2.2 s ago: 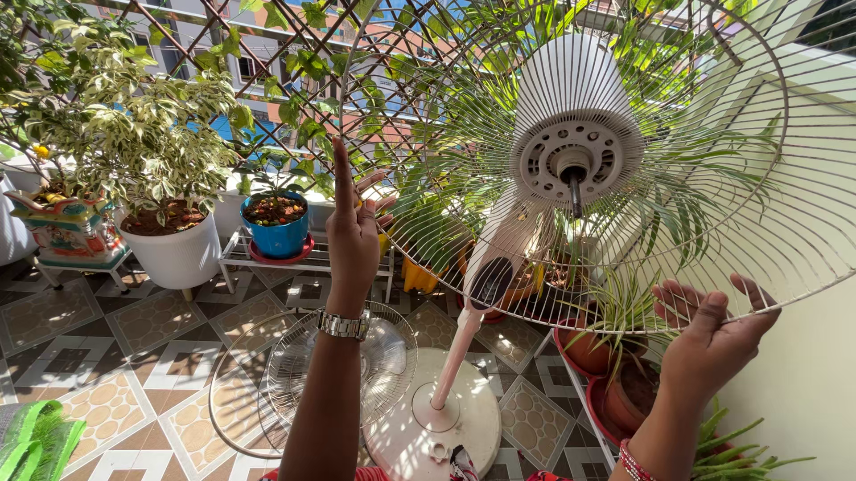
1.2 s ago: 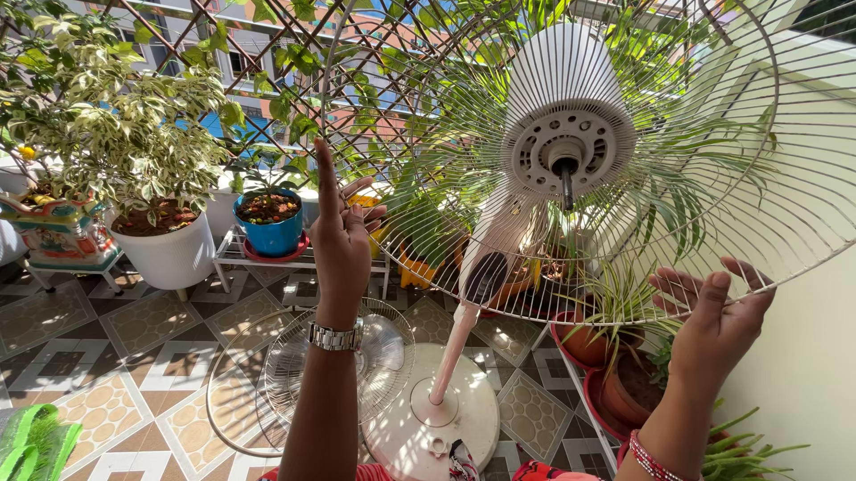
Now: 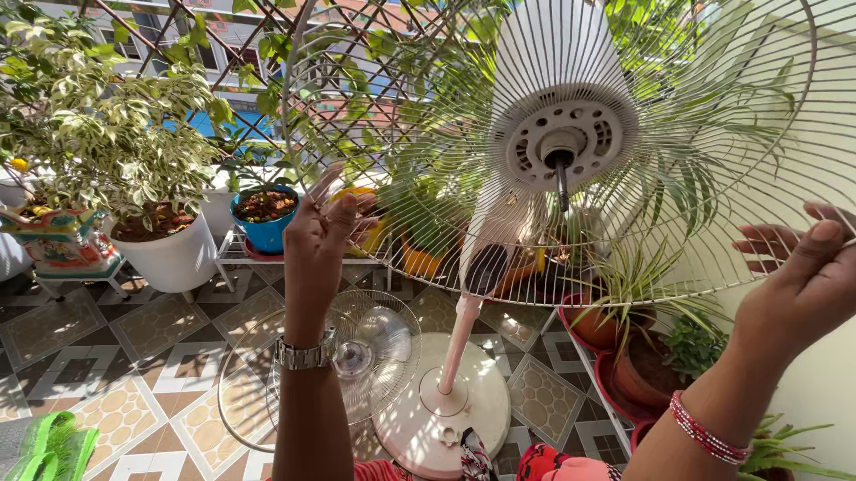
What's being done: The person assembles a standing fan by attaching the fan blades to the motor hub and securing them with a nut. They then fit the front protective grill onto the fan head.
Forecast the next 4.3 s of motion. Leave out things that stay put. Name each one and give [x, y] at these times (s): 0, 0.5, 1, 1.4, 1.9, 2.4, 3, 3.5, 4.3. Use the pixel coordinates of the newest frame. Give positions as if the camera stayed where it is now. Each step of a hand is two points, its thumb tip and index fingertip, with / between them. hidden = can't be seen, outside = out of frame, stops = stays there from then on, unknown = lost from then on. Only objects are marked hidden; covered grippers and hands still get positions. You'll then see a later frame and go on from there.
left hand: [346, 200]/[348, 185] [355, 194]/[361, 191] [354, 199]/[363, 200] [357, 202]/[368, 202] [361, 199]/[369, 193] [366, 197]/[377, 193] [377, 225]/[390, 210] [319, 208]/[347, 182] [352, 212]/[370, 195]
right hand: [823, 240]/[786, 236] [807, 237]/[826, 226] [821, 249]/outside [842, 247]/outside [763, 245]/outside [758, 257]/outside [839, 205]/outside [835, 218]/outside [787, 245]/[770, 211]

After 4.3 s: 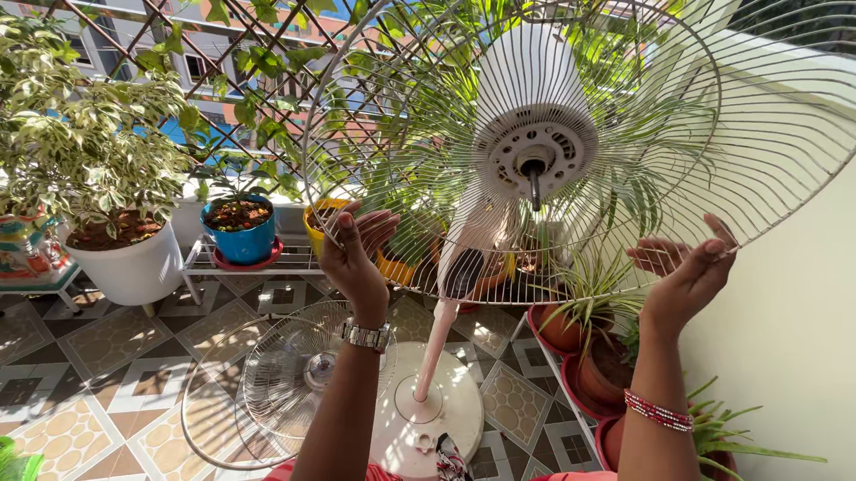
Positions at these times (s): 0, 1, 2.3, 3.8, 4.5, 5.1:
left hand: [342, 218]/[358, 203] [357, 207]/[383, 210] [390, 238]/[397, 226] [338, 255]/[307, 227] [325, 212]/[310, 173] [322, 213]/[295, 176]
right hand: [718, 243]/[705, 216] [729, 238]/[712, 241] [774, 230]/[800, 189] [599, 288]/[602, 270] [651, 279]/[609, 262] [665, 278]/[617, 262]

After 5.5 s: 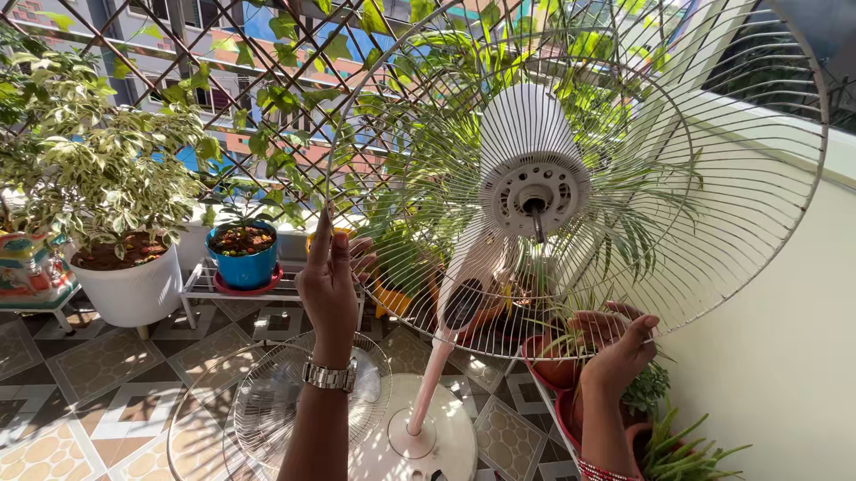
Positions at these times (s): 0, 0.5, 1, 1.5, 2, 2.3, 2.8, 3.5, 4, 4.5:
left hand: [344, 240]/[327, 208] [343, 237]/[345, 215] [366, 243]/[323, 216] [372, 227]/[365, 210] [370, 240]/[357, 223] [371, 246]/[365, 230] [372, 260]/[346, 299] [528, 227]/[557, 199] [525, 226]/[546, 184] [529, 224]/[556, 186]
right hand: [658, 316]/[611, 305] [650, 309]/[619, 304] [625, 320]/[592, 319] [610, 312]/[577, 308] [613, 302]/[577, 303] [616, 299]/[577, 300] [622, 303]/[574, 305] [618, 299]/[569, 300] [618, 290]/[575, 294] [608, 296]/[573, 295]

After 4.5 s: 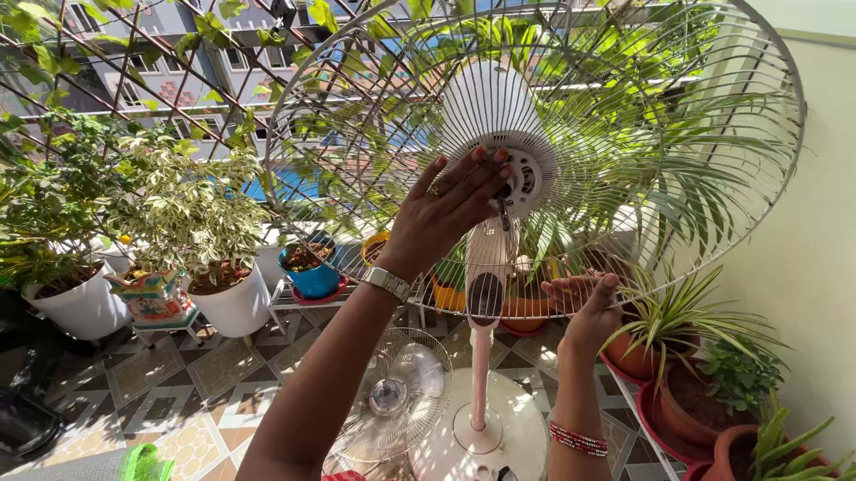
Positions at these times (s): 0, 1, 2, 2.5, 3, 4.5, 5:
left hand: [493, 214]/[508, 170] [494, 215]/[490, 155] [490, 214]/[496, 154] [487, 211]/[503, 157] [489, 204]/[501, 147] unknown
right hand: [613, 278]/[579, 280] [608, 276]/[569, 282] [602, 291]/[567, 289] [599, 301]/[563, 293] [590, 297]/[554, 286] outside outside/[466, 473]

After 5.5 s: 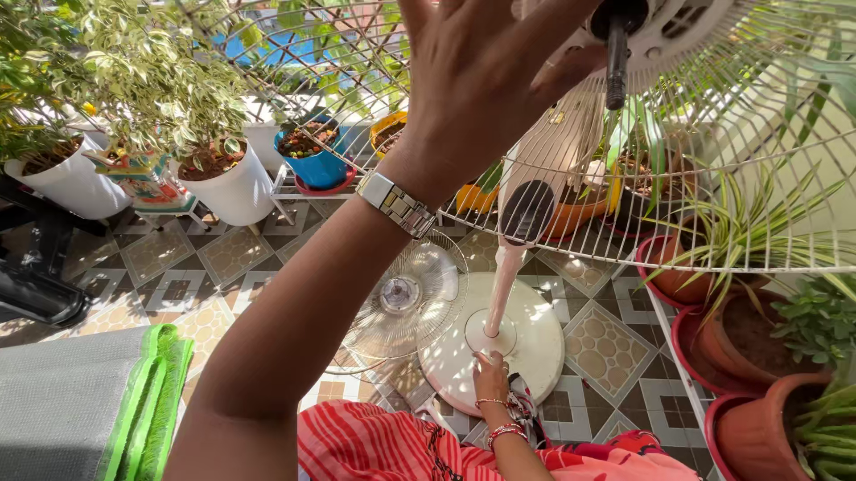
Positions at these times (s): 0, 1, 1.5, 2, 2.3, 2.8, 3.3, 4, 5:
white plastic lock nut: [487, 358] [623, 144] outside outside outside outside outside outside outside
right hand: [473, 365]/[474, 352] [561, 163]/[699, 105] [564, 40]/outside [575, 16]/outside [567, 28]/outside [605, 45]/outside [628, 34]/outside [642, 40]/outside outside

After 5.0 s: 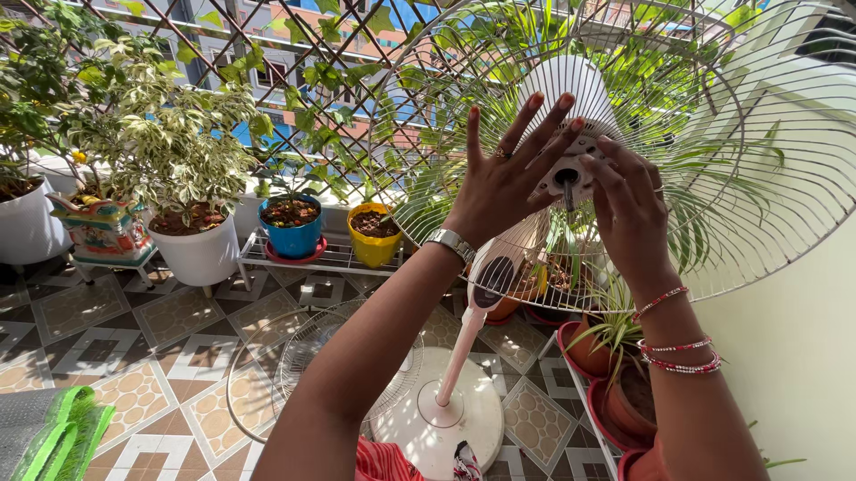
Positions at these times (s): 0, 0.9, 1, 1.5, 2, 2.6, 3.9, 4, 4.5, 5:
right hand: [592, 179]/[586, 159] [564, 191]/[586, 165] [560, 191]/[586, 168] [560, 196]/[582, 164] [559, 190]/[586, 164] [544, 185]/[593, 160] [546, 191]/[584, 159] [542, 188]/[579, 157] [542, 174]/[599, 175] [546, 191]/[604, 166]

